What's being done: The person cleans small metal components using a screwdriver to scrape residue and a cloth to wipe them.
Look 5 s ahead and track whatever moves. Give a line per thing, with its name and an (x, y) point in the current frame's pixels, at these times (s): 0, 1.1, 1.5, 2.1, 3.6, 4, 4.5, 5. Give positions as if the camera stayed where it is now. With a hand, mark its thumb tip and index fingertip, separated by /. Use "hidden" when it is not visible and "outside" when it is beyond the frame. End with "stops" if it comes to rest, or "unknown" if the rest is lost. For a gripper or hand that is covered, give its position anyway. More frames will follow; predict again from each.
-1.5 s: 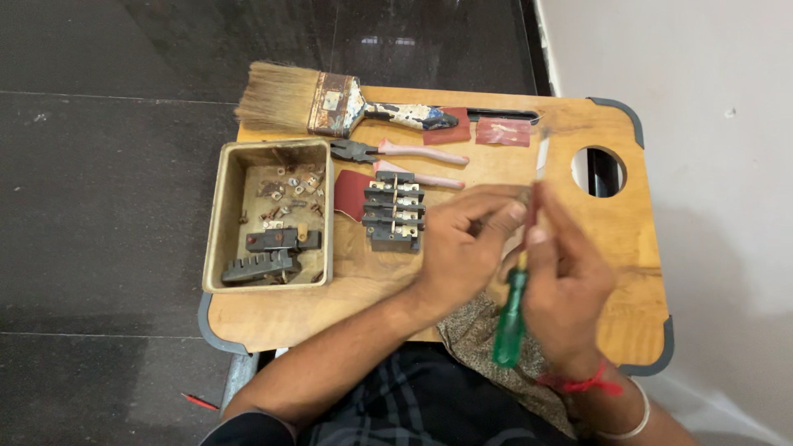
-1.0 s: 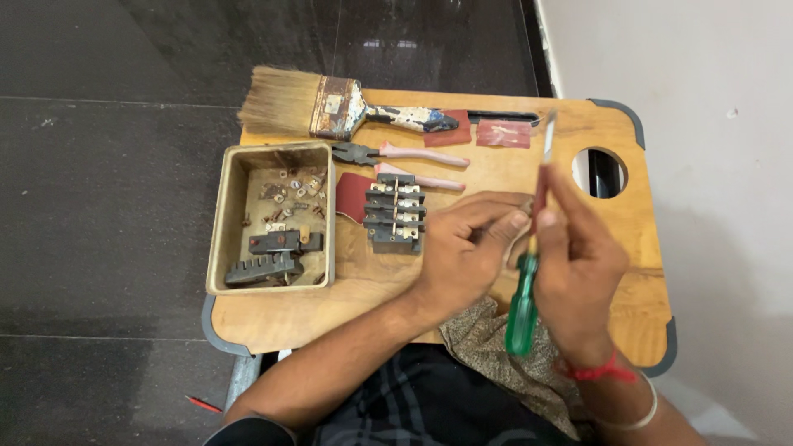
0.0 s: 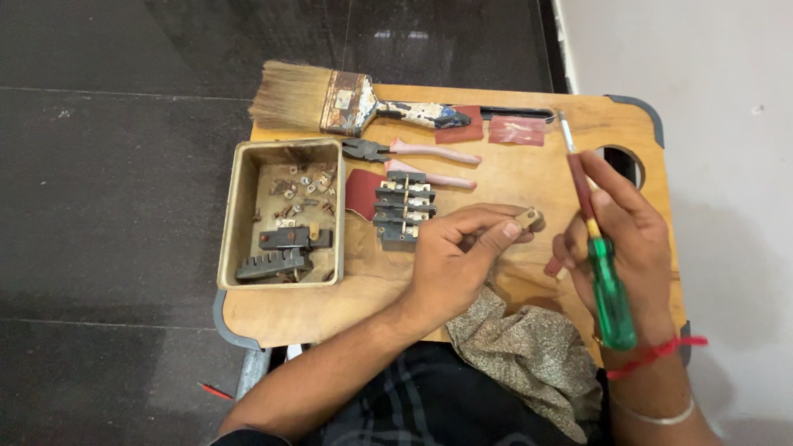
green-handled screwdriver: (593, 229) (555, 285) (550, 258) (538, 259) (539, 253) (539, 247) (543, 257) (541, 255)
rolled red sandpaper tube: (581, 186) (540, 229) (552, 223) (538, 229) (546, 221) (543, 217) (547, 225) (544, 227)
small brass contact piece: (529, 219) (537, 243) (531, 244) (527, 233) (535, 233) (533, 230) stops
left hand: (515, 228)/(529, 220) (531, 257)/(529, 219) (520, 250)/(512, 249) (516, 247)/(517, 245) (524, 240)/(525, 239) (526, 235)/(524, 247) (519, 234)/(524, 231) (518, 231)/(526, 227)
right hand: (603, 194)/(580, 156) (553, 249)/(533, 243) (545, 243)/(541, 225) (541, 254)/(546, 240) (548, 244)/(552, 231) (547, 241)/(552, 229) (548, 247)/(554, 235) (546, 253)/(551, 237)

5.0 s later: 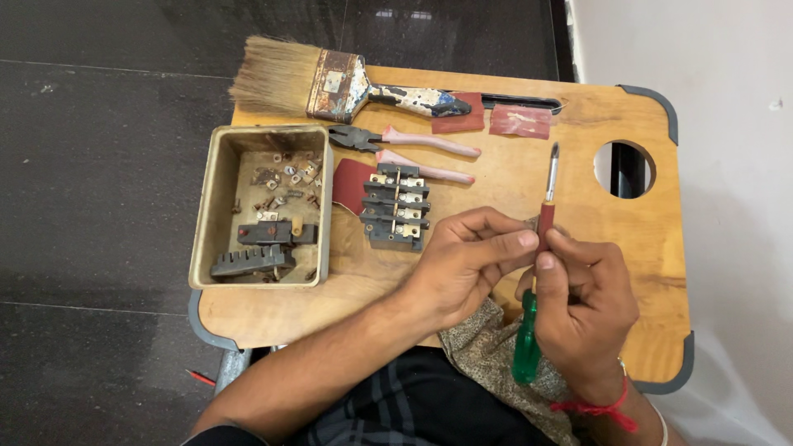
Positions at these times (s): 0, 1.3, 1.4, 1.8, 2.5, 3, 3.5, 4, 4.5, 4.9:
green-handled screwdriver: (540, 260) (528, 271) (539, 262) (549, 258) (545, 270) (549, 260) (533, 267) (540, 259) (545, 247) (542, 260)
rolled red sandpaper tube: (545, 230) (528, 246) (542, 235) (551, 232) (546, 250) (547, 237) (537, 245) (543, 234) (549, 220) (544, 231)
left hand: (518, 233)/(526, 229) (514, 215)/(516, 215) (531, 234)/(527, 236) (536, 252)/(534, 259) (535, 231)/(528, 240) (529, 247)/(530, 259) (521, 218)/(518, 236) (519, 237)/(521, 251) (535, 233)/(525, 255) (531, 217)/(525, 234)
right hand: (546, 257)/(552, 241) (536, 269)/(536, 252) (548, 262)/(551, 250) (559, 258)/(564, 242) (561, 267)/(564, 246) (564, 258)/(563, 234) (538, 267)/(544, 257) (547, 257)/(553, 255) (556, 251)/(561, 234) (550, 258)/(551, 236)

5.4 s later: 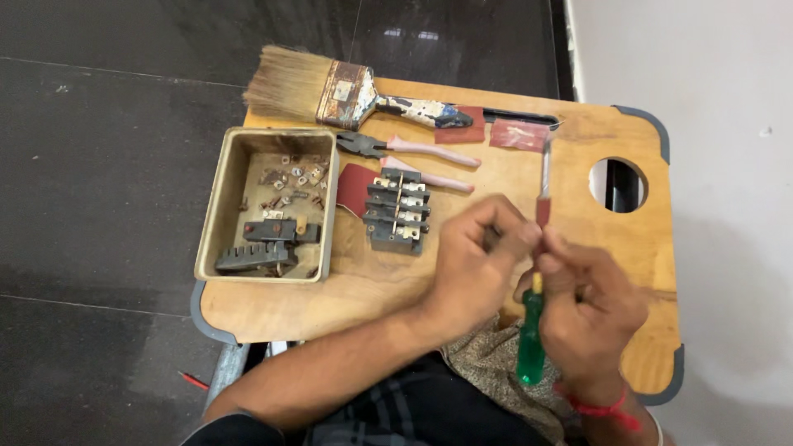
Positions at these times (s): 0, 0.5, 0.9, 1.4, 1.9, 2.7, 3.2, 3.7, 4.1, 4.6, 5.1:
green-handled screwdriver: (539, 260) (551, 243) (523, 265) (546, 240) (541, 244) (556, 250) (533, 262) (533, 269) (531, 269) (536, 262) (554, 248)
rolled red sandpaper tube: (541, 229) (553, 217) (526, 240) (550, 215) (545, 217) (545, 208) (534, 232) (533, 241) (532, 241) (538, 230) (555, 216)
small brass contact piece: hidden hidden hidden hidden hidden (510, 231) (523, 241) hidden hidden hidden (506, 227)
left hand: (533, 232)/(526, 249) (546, 234)/(535, 251) (516, 199)/(512, 214) (541, 227)/(531, 244) (532, 234)/(523, 252) (493, 218)/(497, 230) (512, 228)/(522, 234) (518, 244)/(524, 234) (521, 244)/(521, 244) (526, 249)/(523, 251) (494, 231)/(497, 225)
right hand: (547, 256)/(547, 240) (560, 245)/(561, 230) (537, 261)/(538, 245) (556, 245)/(559, 230) (552, 242)/(558, 228) (566, 219)/(548, 205) (539, 259)/(543, 242) (544, 269)/(541, 248) (541, 269)/(538, 247) (546, 256)/(547, 234) (560, 246)/(572, 212)

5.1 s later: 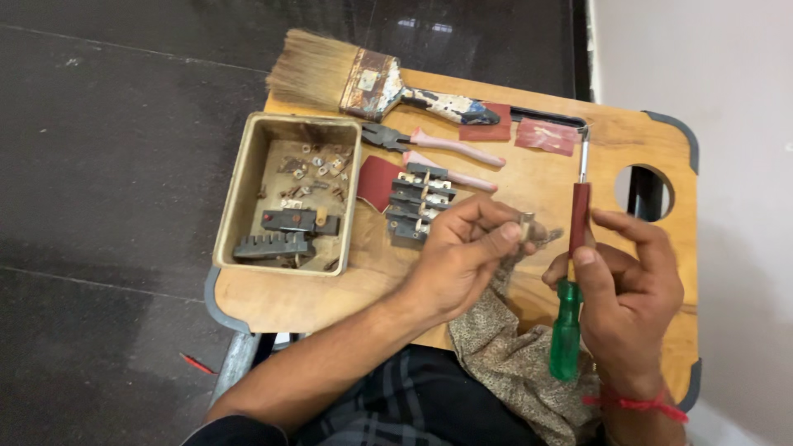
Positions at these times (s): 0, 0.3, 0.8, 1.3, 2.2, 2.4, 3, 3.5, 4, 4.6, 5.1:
green-handled screwdriver: (575, 251) (575, 248) (569, 245) (559, 256) (568, 258) (564, 261) (562, 263) (559, 262) (549, 271) (550, 263) (585, 251)
rolled red sandpaper tube: (579, 219) (576, 219) (568, 217) (559, 233) (569, 228) (565, 234) (560, 230) (559, 227) (549, 238) (552, 229) (588, 205)
small brass contact piece: (527, 228) (531, 228) (532, 235) (545, 235) (557, 242) (556, 242) (552, 244) (544, 228) (537, 214) (533, 214) (529, 215)
left hand: (515, 231)/(517, 225) (511, 232)/(516, 231) (515, 237)/(521, 233) (529, 247)/(534, 238) (551, 258)/(542, 262) (551, 250)/(543, 258) (552, 262)/(543, 267) (547, 248)/(541, 253) (533, 221)/(526, 224) (540, 232)/(533, 235) (520, 220)/(516, 219)
right hand: (582, 250)/(597, 216) (578, 255)/(590, 233) (571, 253)/(598, 227) (553, 269)/(579, 238) (576, 262)/(579, 243) (574, 268)/(576, 249) (572, 266)/(571, 244) (568, 265)/(571, 243) (551, 265)/(556, 244) (556, 256)/(559, 235) (600, 231)/(597, 205)

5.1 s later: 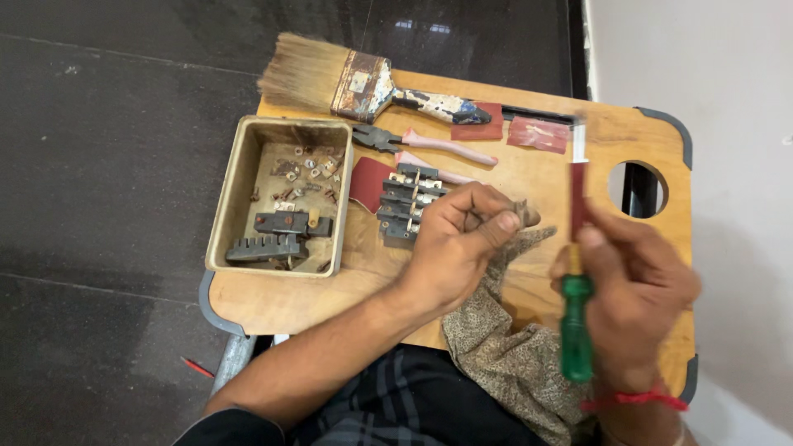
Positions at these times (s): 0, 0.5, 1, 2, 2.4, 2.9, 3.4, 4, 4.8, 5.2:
green-handled screwdriver: (576, 248) (547, 259) (538, 264) (557, 249) (538, 265) (540, 240) (594, 248) (530, 257) (500, 284) (504, 254)
rolled red sandpaper tube: (579, 202) (543, 229) (536, 234) (561, 221) (541, 234) (551, 207) (607, 209) (540, 213) (523, 242) (538, 215)
small brass contact piece: (520, 213) (530, 221) (525, 211) hidden hidden (535, 225) (535, 225) (541, 233) (564, 249) (559, 239)
left hand: (512, 218)/(508, 218) (513, 221)/(524, 214) (510, 226)/(520, 212) (541, 246)/(549, 233) (518, 228)/(527, 213) (522, 228)/(533, 220) (512, 227)/(530, 225) (516, 235)/(530, 237) (524, 265)/(528, 265) (538, 237)/(521, 217)
right hand: (591, 228)/(587, 202) (554, 261)/(561, 237) (542, 263)/(549, 249) (564, 258)/(576, 240) (543, 269)/(551, 251) (544, 240)/(557, 225) (614, 243)/(611, 226) (539, 256)/(558, 234) (581, 245)/(580, 240) (582, 247)/(571, 242)

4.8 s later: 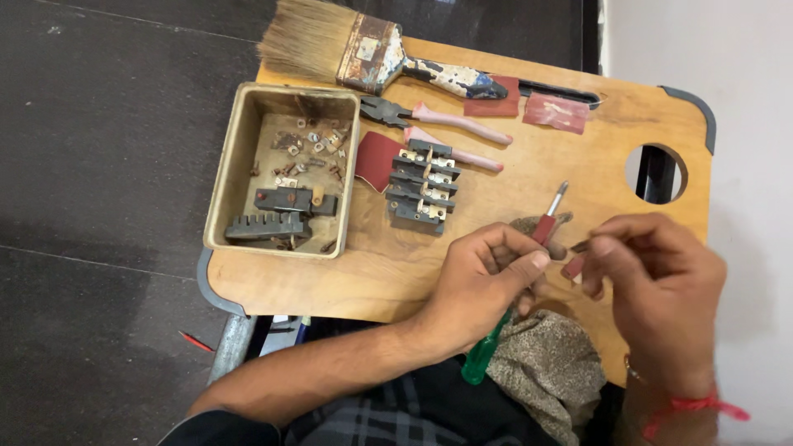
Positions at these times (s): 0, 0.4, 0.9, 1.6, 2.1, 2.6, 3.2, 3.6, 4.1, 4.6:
green-handled screwdriver: (518, 280) (524, 250) (492, 287) (516, 211) stops
rolled red sandpaper tube: (539, 237) (557, 209) (622, 132) (618, 229) (586, 205) (583, 218) (576, 229) (564, 270) (545, 290) (565, 270)
left hand: (540, 261)/(542, 260) (556, 233)/(538, 210) (609, 165)/(604, 101) (585, 236)/(602, 217) (568, 226)/(565, 199) (567, 234)/(569, 213) (559, 236)/(557, 223) (543, 271)/(550, 252) (531, 263)/(547, 269) (555, 262)/(566, 261)
right hand: (600, 242)/(598, 237) (598, 243)/(587, 238) (613, 249)/(607, 239) (633, 239)/(630, 223) (634, 244)/(709, 188) (613, 255)/(712, 193) (648, 272)/(740, 216) (629, 245)/(598, 199) (602, 249)/(628, 192) (590, 261)/(648, 204)

